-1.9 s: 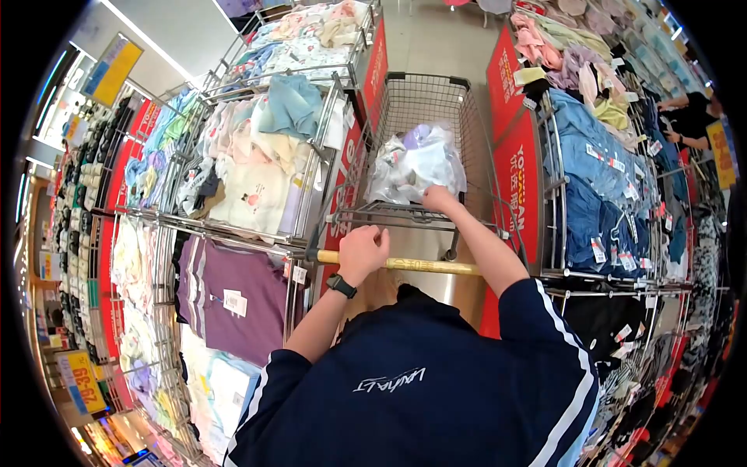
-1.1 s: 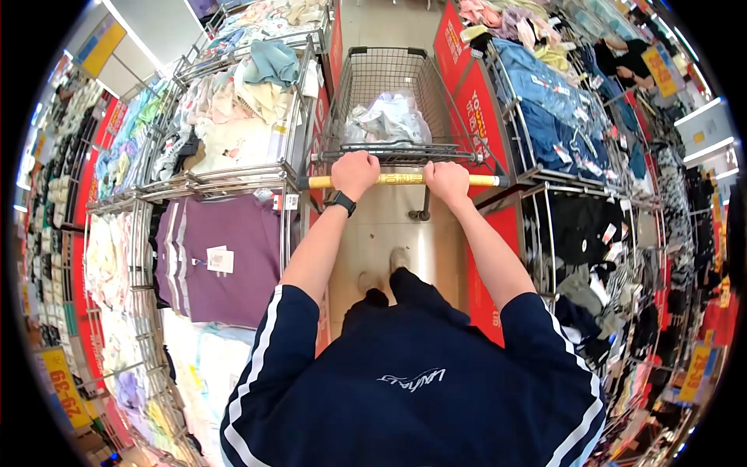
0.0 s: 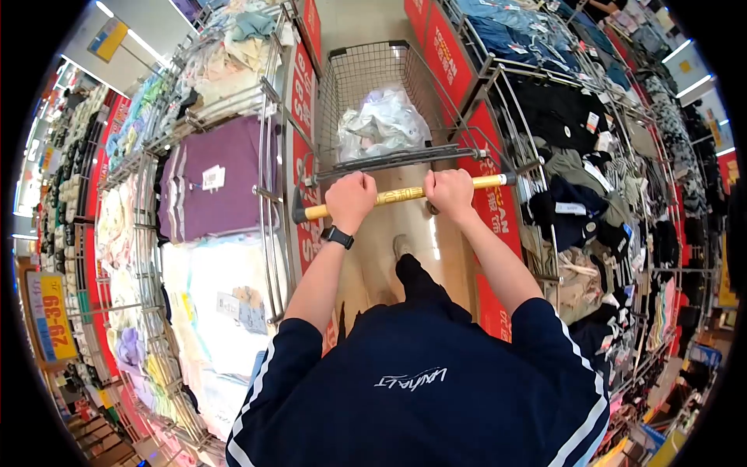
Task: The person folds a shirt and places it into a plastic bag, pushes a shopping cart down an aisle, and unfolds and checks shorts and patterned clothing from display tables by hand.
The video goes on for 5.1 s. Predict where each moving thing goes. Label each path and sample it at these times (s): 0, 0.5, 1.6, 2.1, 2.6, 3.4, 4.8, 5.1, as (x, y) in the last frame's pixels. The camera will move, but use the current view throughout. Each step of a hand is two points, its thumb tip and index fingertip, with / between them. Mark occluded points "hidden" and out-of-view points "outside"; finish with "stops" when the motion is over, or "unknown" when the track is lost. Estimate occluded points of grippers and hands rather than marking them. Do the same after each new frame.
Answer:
metal shopping cart: (385, 123) (384, 211) (409, 396) (414, 445) outside outside (368, 439) (368, 439)
translucent plastic bag of clothes: (383, 126) (383, 126) (383, 126) (383, 126) (383, 126) (383, 126) (406, 445) outside
left hand: (365, 175)/(361, 186) (370, 291)/(366, 296) (403, 452)/(399, 452) outside outside outside outside outside
right hand: (430, 173)/(439, 186) (438, 288)/(444, 296) (451, 444)/(455, 442) outside outside outside (407, 434)/(406, 430) outside

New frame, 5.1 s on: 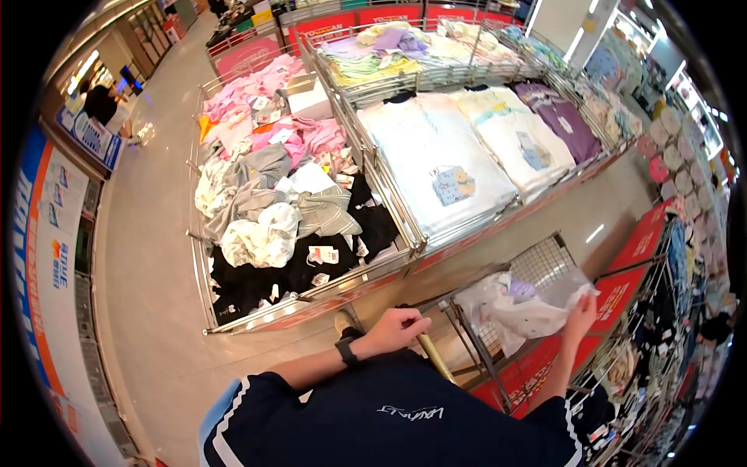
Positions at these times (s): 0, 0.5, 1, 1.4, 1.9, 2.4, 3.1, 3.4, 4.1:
translucent plastic bag of clothes: (531, 308) (306, 185) (241, 183) (288, 148) (335, 194) (309, 180) (269, 182) (255, 165) (255, 165)
white patterned garment: (260, 237) (260, 237) (260, 237) (260, 237) (260, 237) (260, 237) (247, 234) (234, 245) (286, 224)
left hand: (427, 323)/(423, 331) (263, 231)/(303, 242) (283, 245)/(288, 251) (315, 218)/(312, 222) (314, 247)/(315, 229) (316, 234)/(316, 213) (218, 240)/(219, 238) (202, 246)/(214, 238) (249, 274)/(246, 272)
right hand: (584, 295)/(583, 295) (327, 258)/(302, 250) (327, 243)/(326, 241) (367, 209)/(368, 205) (353, 209)/(352, 198) (350, 190)/(359, 169) (298, 244)/(298, 227) (316, 217)/(313, 198) (323, 167)/(319, 164)

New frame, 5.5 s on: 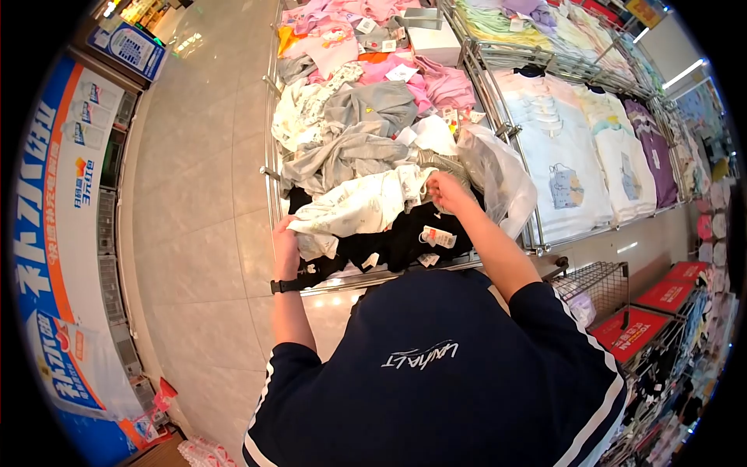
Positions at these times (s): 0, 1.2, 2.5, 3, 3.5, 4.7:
translucent plastic bag of clothes: (498, 175) (498, 175) (522, 175) (530, 173) (509, 187) (514, 175)
white patterned garment: (360, 204) (374, 204) (385, 200) stops
left hand: (295, 225)/(300, 219) (309, 241)/(289, 235) (485, 237)/(478, 230) (494, 239)/(483, 232) (481, 235)/(476, 243) (494, 224)/(488, 186)
right hand: (429, 174)/(428, 178) (455, 197)/(453, 200) (511, 204)/(541, 185) (498, 207)/(497, 205) (478, 173)/(487, 159) (568, 203)/(581, 184)

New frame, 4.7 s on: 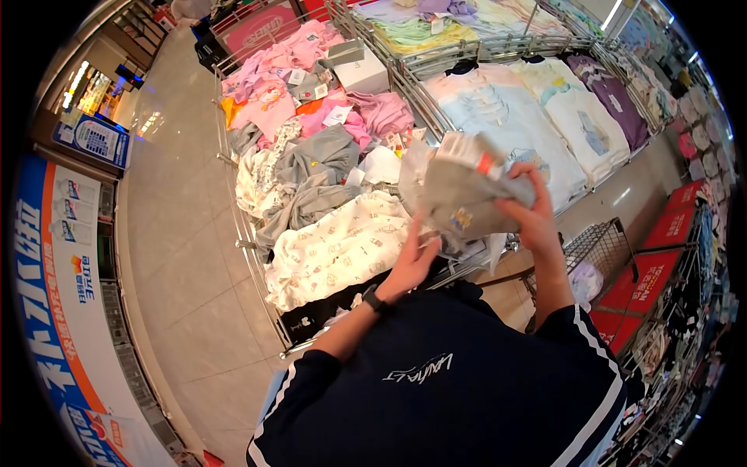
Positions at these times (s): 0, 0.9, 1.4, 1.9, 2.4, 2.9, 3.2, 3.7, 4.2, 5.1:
translucent plastic bag of clothes: (430, 198) (419, 297) stops
gray elastic-waist pants: (469, 196) (345, 263) (342, 263) (337, 250) (376, 248) (322, 247) (332, 250) (343, 248) (344, 263) (358, 242)
left hand: (442, 242)/(428, 208) (369, 289)/(326, 243) (358, 276)/(357, 247) (362, 275)/(349, 242) (323, 250)/(319, 220) (227, 211)/(232, 201) (243, 220)/(253, 220) (270, 222)/(266, 205) (274, 262)/(255, 266) (287, 239)/(274, 226)
right hand: (502, 202)/(512, 176) (371, 289)/(365, 258) (381, 312)/(360, 275) (362, 264)/(360, 251) (431, 184)/(429, 204) (403, 151)/(401, 131) (399, 167)/(395, 157) (409, 158)/(403, 153) (416, 204)/(409, 192) (429, 182)/(416, 181)

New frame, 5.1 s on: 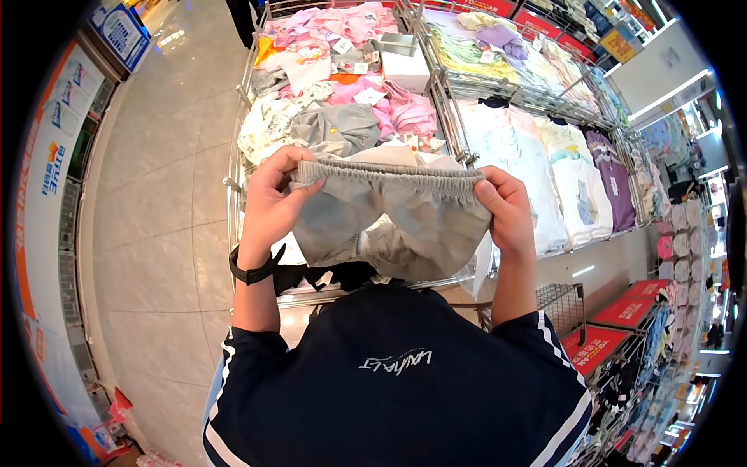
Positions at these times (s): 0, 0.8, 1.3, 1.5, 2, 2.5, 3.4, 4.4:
gray elastic-waist pants: (394, 212) (394, 215) (391, 214) (388, 215) (374, 214) (382, 214) (369, 235) (364, 221)
left hand: (321, 183)/(314, 165) (307, 176)/(302, 172) (316, 174)/(306, 155) (362, 196)/(354, 181) (312, 178)/(301, 181) (323, 180)/(311, 174) (365, 216)/(375, 206) (366, 194)/(368, 182)
right hand: (478, 183)/(463, 179) (483, 189)/(467, 185) (478, 168)/(460, 166) (443, 171)/(429, 166) (440, 170)/(430, 160) (437, 183)/(422, 187) (393, 209)/(397, 169) (385, 213)/(383, 193)

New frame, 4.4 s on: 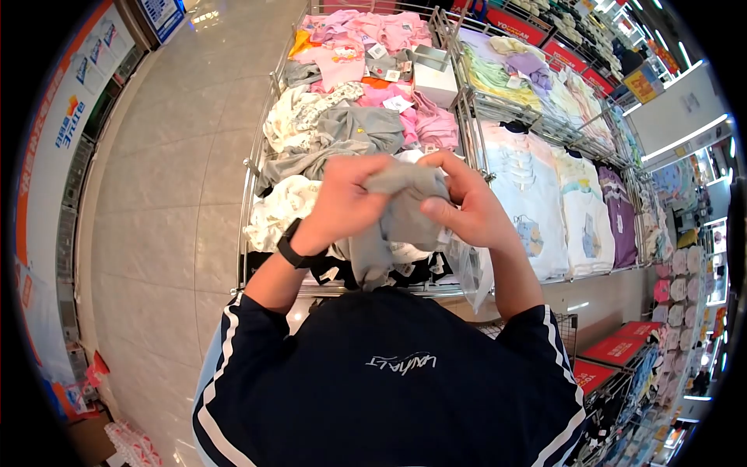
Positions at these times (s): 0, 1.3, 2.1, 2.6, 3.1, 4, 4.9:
gray elastic-waist pants: (394, 212) (391, 188) (405, 212) (441, 229) (409, 113) (471, 217) (474, 241)
left hand: (401, 187)/(403, 176) (317, 152)/(333, 131) (381, 208)/(388, 189) (370, 244)/(369, 243) (321, 216)/(335, 223) (354, 231)/(366, 221) (364, 214)/(373, 211)
right hand: (416, 208)/(415, 189) (501, 152)/(481, 154) (442, 192)/(436, 162) (472, 199)/(457, 182) (487, 55)/(446, 38) (536, 187)/(521, 156) (538, 209)/(526, 150)

